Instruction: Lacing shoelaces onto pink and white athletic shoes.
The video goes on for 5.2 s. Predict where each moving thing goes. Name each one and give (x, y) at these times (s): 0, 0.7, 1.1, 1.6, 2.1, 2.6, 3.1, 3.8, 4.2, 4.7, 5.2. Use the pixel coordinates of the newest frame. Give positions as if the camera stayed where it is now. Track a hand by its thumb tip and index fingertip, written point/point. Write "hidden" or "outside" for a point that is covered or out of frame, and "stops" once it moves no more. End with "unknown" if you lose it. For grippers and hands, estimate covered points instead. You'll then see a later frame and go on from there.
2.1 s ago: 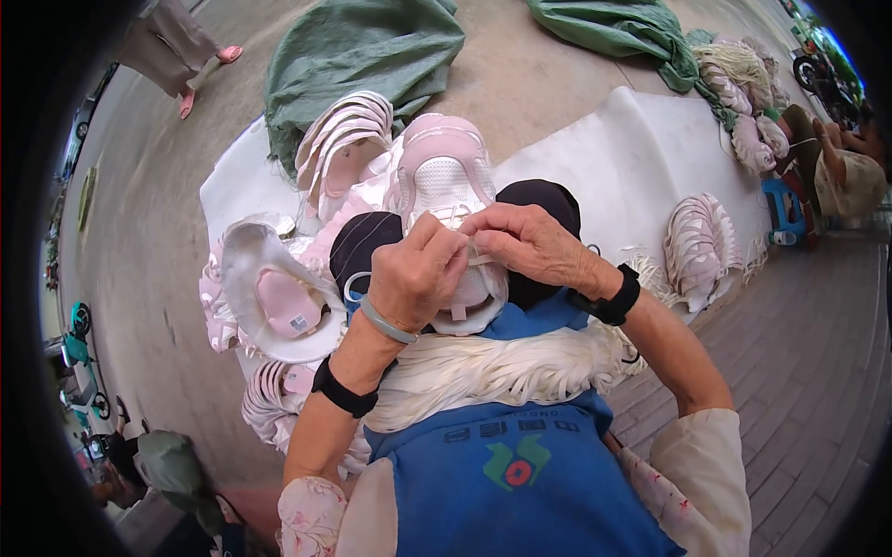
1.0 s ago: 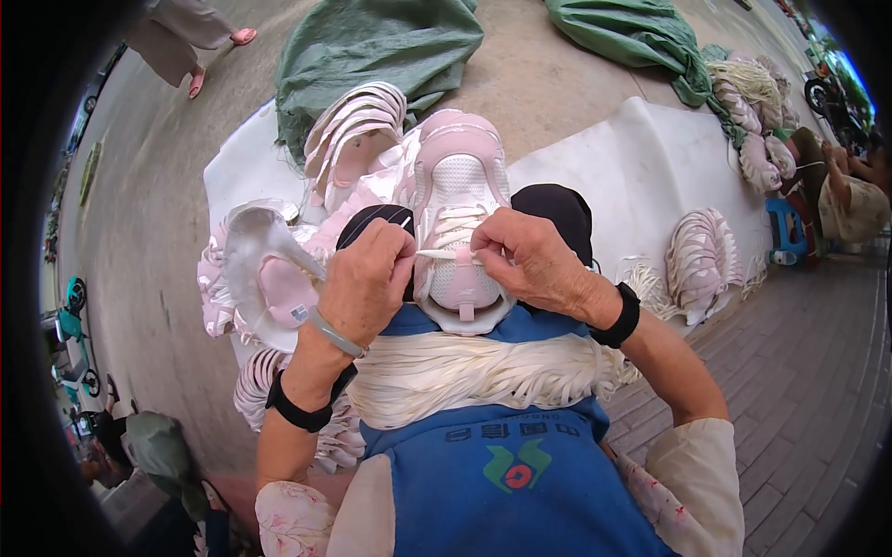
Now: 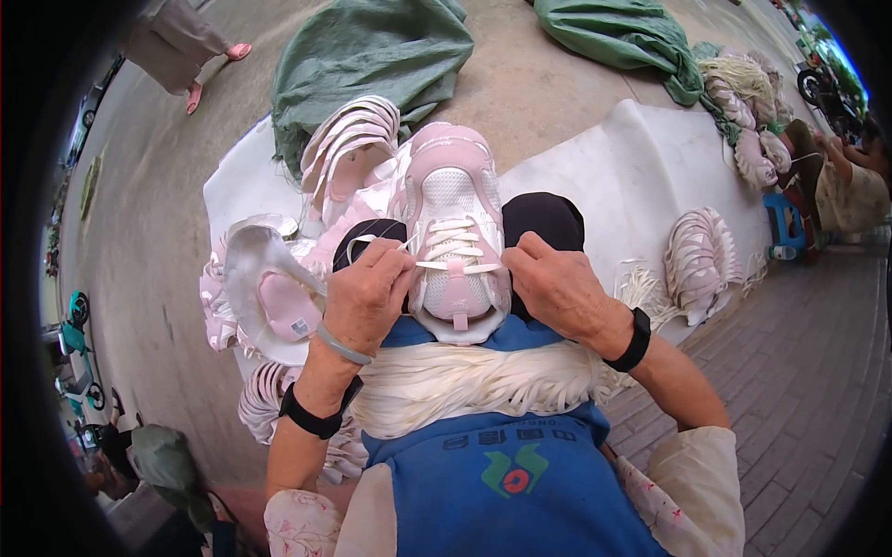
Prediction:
pink and white laced shoe upper: (456, 234) (449, 242) (452, 240) (454, 239) (453, 237) (453, 235) (454, 238) (456, 235) (453, 234) (452, 236) (428, 247)
white flat shoelace: (454, 249) (447, 254) (453, 253) (453, 252) (453, 252) (455, 249) (456, 250) (456, 246) (455, 245) (449, 250) (432, 261)
left hand: (405, 275)/(412, 262) (395, 287)/(401, 282) (400, 274)/(402, 264) (408, 273)/(414, 272) (410, 276)/(417, 275) (408, 272)/(411, 272) (422, 298)/(410, 270) (423, 298)/(432, 272) (431, 287)/(436, 274) (508, 377)/(509, 366) (547, 488)/(561, 480)
right hand: (520, 273)/(516, 265) (531, 288)/(526, 277) (554, 309)/(558, 285) (555, 309)/(552, 303) (525, 324)/(522, 310) (526, 250)/(523, 242) (516, 271)/(518, 266) (493, 304)/(509, 271) (504, 292)/(500, 268) (496, 292)/(489, 267) (484, 347)/(487, 341)

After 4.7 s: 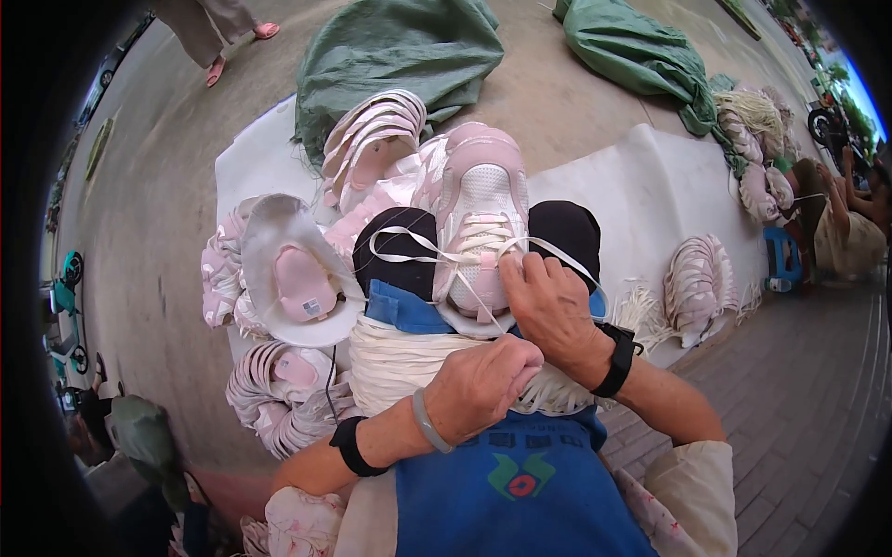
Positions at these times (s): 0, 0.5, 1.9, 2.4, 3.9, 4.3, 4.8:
left hand: (528, 372)/(532, 360) (571, 476)/(589, 466) (433, 300)/(441, 325) (362, 307)/(366, 325) (360, 297)/(346, 318) (326, 277)/(325, 310) (381, 306)/(372, 316)
right hand: (519, 291)/(515, 267) (514, 339)/(517, 333) (590, 331)/(565, 327) (565, 267)/(559, 257) (579, 256)/(577, 249) (588, 286)/(575, 282) (581, 343)/(579, 341)

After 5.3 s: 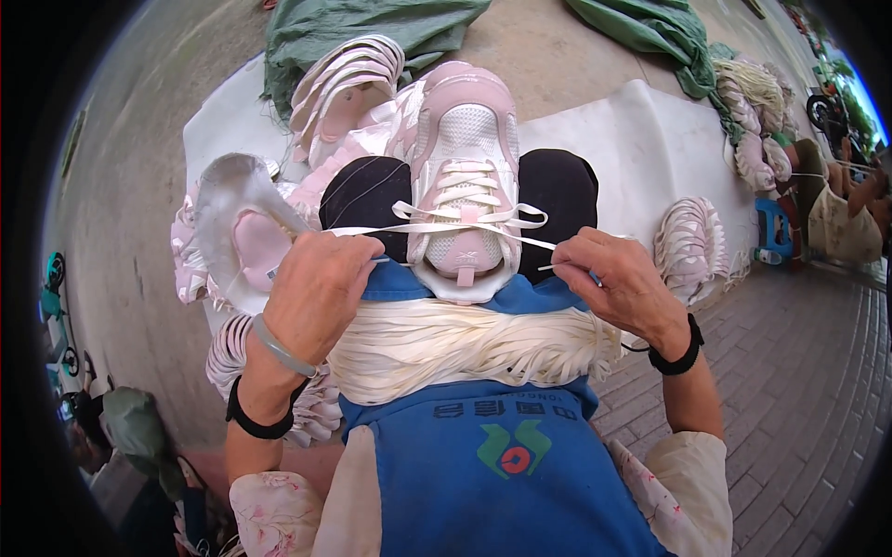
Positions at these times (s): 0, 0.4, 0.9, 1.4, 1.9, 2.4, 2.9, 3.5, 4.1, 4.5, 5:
white flat shoelace: (467, 210) (463, 206) (466, 206) (466, 205) (469, 204) (468, 203) (463, 177) (467, 207) (470, 201) (454, 211) (448, 212)
left hand: (369, 266)/(374, 253) (391, 235)/(395, 227) (400, 232)/(401, 228) (413, 231)/(413, 228) (416, 247)/(413, 233) (413, 252)/(427, 236) (448, 198)/(446, 191) (431, 165)/(423, 164) (515, 309)/(496, 276) (508, 300)/(497, 296) (500, 276)/(486, 270)
right hand: (564, 268)/(568, 264) (529, 241)/(535, 236) (526, 237)/(529, 238) (518, 244)/(522, 235) (515, 262)/(522, 242) (509, 266)/(503, 240) (469, 231)/(471, 227) (521, 142)/(512, 144) (502, 151)/(523, 139) (526, 130)/(538, 164) (540, 120)/(497, 146)

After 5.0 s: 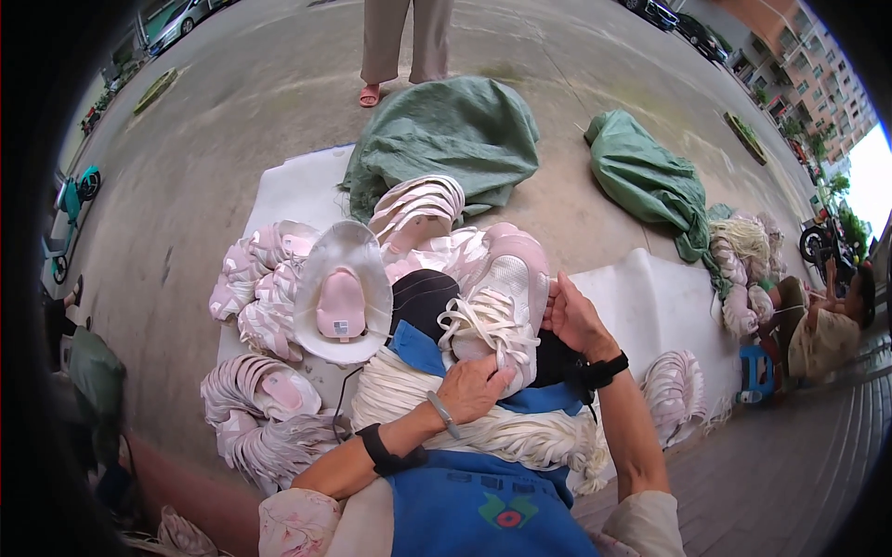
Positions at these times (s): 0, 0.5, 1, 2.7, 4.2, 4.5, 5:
pink and white laced shoe upper: (502, 309) (490, 305) (491, 302) (480, 295) (434, 289) (428, 299) (442, 295)
white flat shoelace: (488, 323) (463, 292) (464, 281) hidden hidden hidden hidden
left hand: (516, 371)/(504, 370) (475, 312)/(483, 328) (481, 296)/(489, 305) (518, 329)/(515, 313) (439, 329)/(434, 321) (455, 298)/(457, 287) (514, 242)/(508, 239)
right hand: (559, 272)/(528, 286) (532, 312)/(525, 295) (505, 327)/(536, 304) (531, 269)/(537, 274) (525, 273)/(529, 279) (503, 328)/(529, 321) (483, 351)/(516, 322)

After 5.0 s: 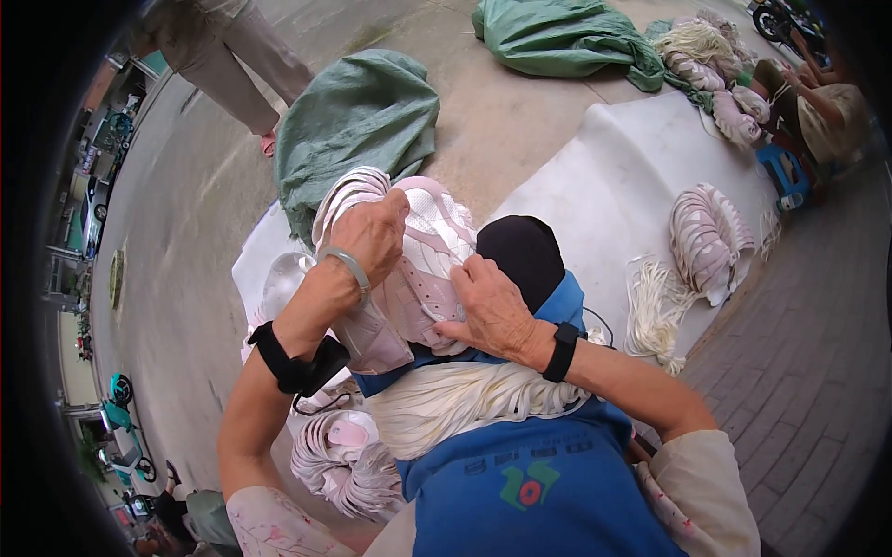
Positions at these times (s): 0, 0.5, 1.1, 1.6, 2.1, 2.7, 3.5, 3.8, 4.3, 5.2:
pink and white laced shoe upper: (365, 306) (355, 301) (341, 308) (324, 324) (287, 368) (276, 368) (268, 365) (286, 351) (288, 336) (288, 338)
left hand: (398, 212)/(395, 210) (372, 216)/(366, 214) (360, 230)/(355, 223) (369, 285)/(348, 282) (382, 358)/(372, 371) (372, 401)/(359, 402) (302, 372)/(288, 387) (284, 351)/(276, 364) (296, 335)/(285, 346) (437, 337)/(418, 265)
right hand: (444, 328)/(458, 280) (445, 335)/(450, 291) (452, 326)/(461, 279) (411, 289)/(445, 240) (423, 285)/(465, 237) (431, 272)/(462, 234) (449, 257)/(466, 226) (450, 268)/(462, 240) (462, 269)/(458, 239) (438, 218)/(464, 225)

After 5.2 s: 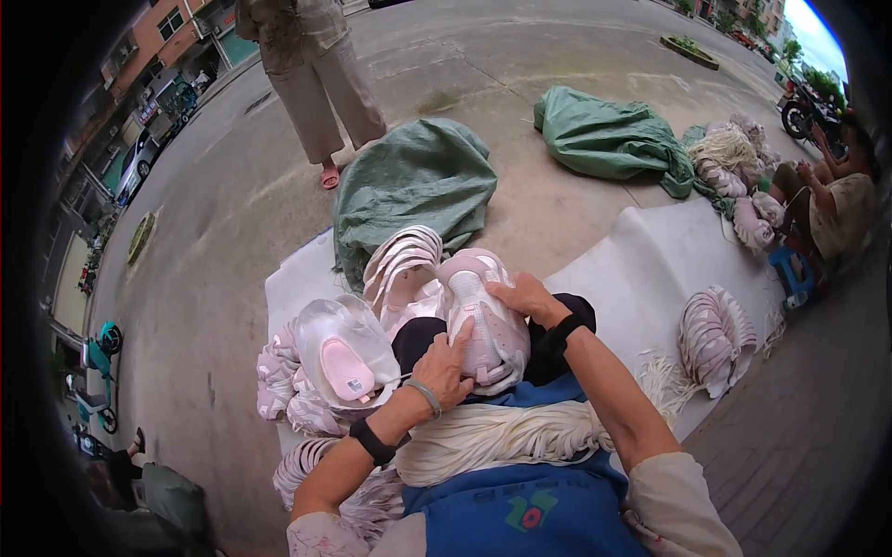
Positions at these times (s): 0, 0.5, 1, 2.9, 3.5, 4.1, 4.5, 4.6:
left hand: (470, 384)/(468, 320) (463, 381)/(473, 326) (454, 376)/(463, 335) (469, 378)/(459, 326) (471, 375)/(477, 341) (475, 392)/(480, 353) (464, 397)/(462, 347) (461, 387)/(461, 342)
right hand: (488, 286)/(506, 297) (483, 285)/(500, 285) (493, 342)/(505, 327) (500, 342)/(499, 306) (481, 348)/(483, 319) (485, 361)/(489, 328) (617, 320)/(612, 324) (643, 340)/(640, 345)

